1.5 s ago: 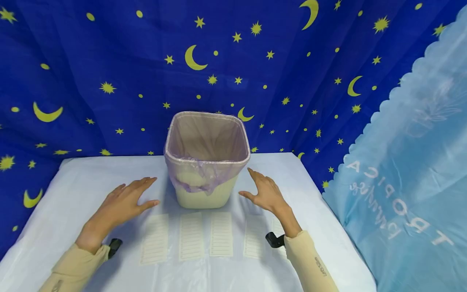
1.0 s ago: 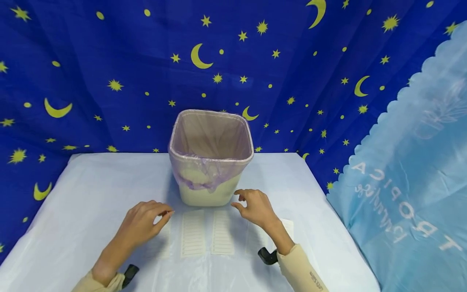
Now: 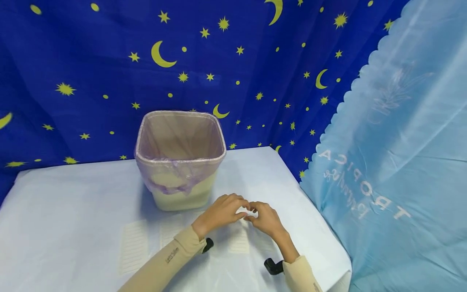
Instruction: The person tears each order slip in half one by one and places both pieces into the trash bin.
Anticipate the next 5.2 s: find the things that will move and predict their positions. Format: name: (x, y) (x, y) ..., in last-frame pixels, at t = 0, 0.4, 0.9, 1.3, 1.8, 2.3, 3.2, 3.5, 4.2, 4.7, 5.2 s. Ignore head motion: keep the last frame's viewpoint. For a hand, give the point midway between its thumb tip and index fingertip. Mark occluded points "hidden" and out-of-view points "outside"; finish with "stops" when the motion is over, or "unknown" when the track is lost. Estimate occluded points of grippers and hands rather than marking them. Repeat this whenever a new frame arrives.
white paper order slip: (258, 229) (258, 229) (258, 229) (258, 229) (262, 225) (259, 226) (212, 223) (197, 222) (173, 223) (167, 225) (168, 227)
left hand: (247, 214) (266, 219) (271, 224) (272, 229) (269, 234) (268, 228) (225, 220) (208, 220) (177, 221) (171, 222) (174, 225)
right hand: (245, 214) (264, 220) (270, 222) (269, 232) unknown

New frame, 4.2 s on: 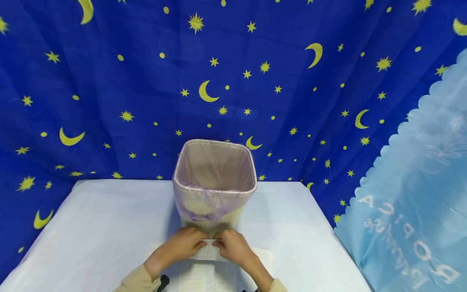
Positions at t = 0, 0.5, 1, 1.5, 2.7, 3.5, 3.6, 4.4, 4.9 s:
left hand: (204, 246) (198, 246) (200, 249) (197, 246) (202, 255) (205, 250) stops

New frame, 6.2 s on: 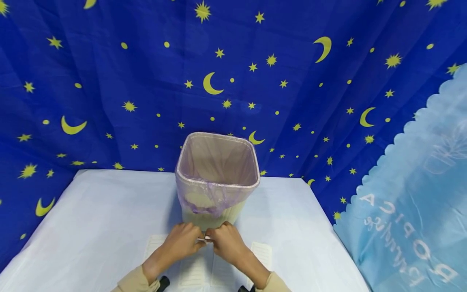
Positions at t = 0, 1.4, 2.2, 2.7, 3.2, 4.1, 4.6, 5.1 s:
white paper order slip: (207, 239) (217, 232) (220, 227) (221, 216) (224, 204) (232, 177) (231, 161) (228, 160)
left hand: (203, 245) (210, 238) (213, 227) (208, 222) (202, 208) (208, 173) (203, 149) (198, 145)
right hand: (210, 239) (212, 232) (215, 221) (218, 214) (225, 199) (237, 170) (237, 155) (233, 152)

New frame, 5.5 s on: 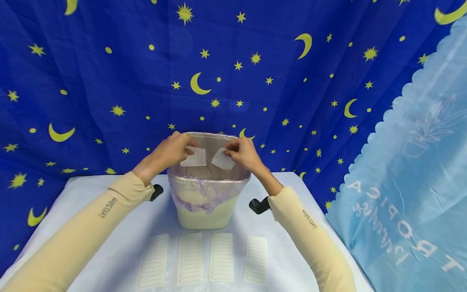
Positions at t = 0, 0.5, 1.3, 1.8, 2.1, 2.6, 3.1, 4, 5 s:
white paper order slip: (219, 159) (217, 166) (213, 171) hidden hidden hidden hidden hidden hidden
left hand: (189, 149) (194, 156) (197, 161) (202, 160) (208, 161) (218, 172) (235, 203) (266, 248) (258, 246)
right hand: (222, 152) (219, 156) (216, 160) (217, 159) (219, 159) (227, 170) (238, 178) (240, 200) (245, 221)

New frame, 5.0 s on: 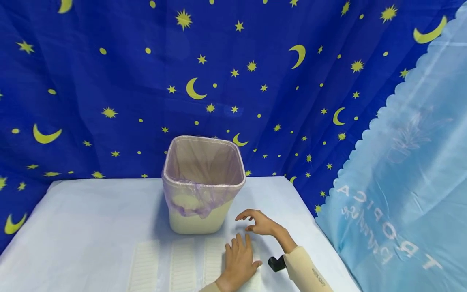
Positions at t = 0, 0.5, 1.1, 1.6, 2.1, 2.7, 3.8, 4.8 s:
white paper order slip: (251, 266) (251, 266) (251, 266) (248, 260) (247, 255) (242, 254) (231, 252) (211, 251)
left hand: (253, 250) (251, 253) (248, 254) (245, 257) (244, 258) (235, 255) (222, 251) (204, 245)
right hand: (239, 225) (239, 231) (241, 238) (241, 241) (245, 245) (246, 246) (229, 249) (210, 241)

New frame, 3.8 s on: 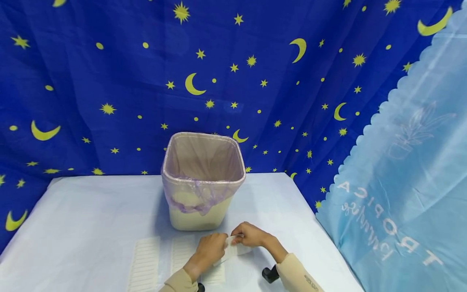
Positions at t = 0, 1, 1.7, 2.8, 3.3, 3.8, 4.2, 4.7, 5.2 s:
white paper order slip: (231, 249) (211, 247) (205, 238) (203, 236) (204, 237) (199, 241) (197, 239) (202, 235) (202, 238)
left hand: (222, 247) (204, 242) (198, 234) (189, 228) (193, 230) (193, 240) (193, 237) (195, 234) (201, 237)
right hand: (230, 245) (210, 238) (204, 229) (207, 224) (204, 226) (200, 232) (201, 231) stops

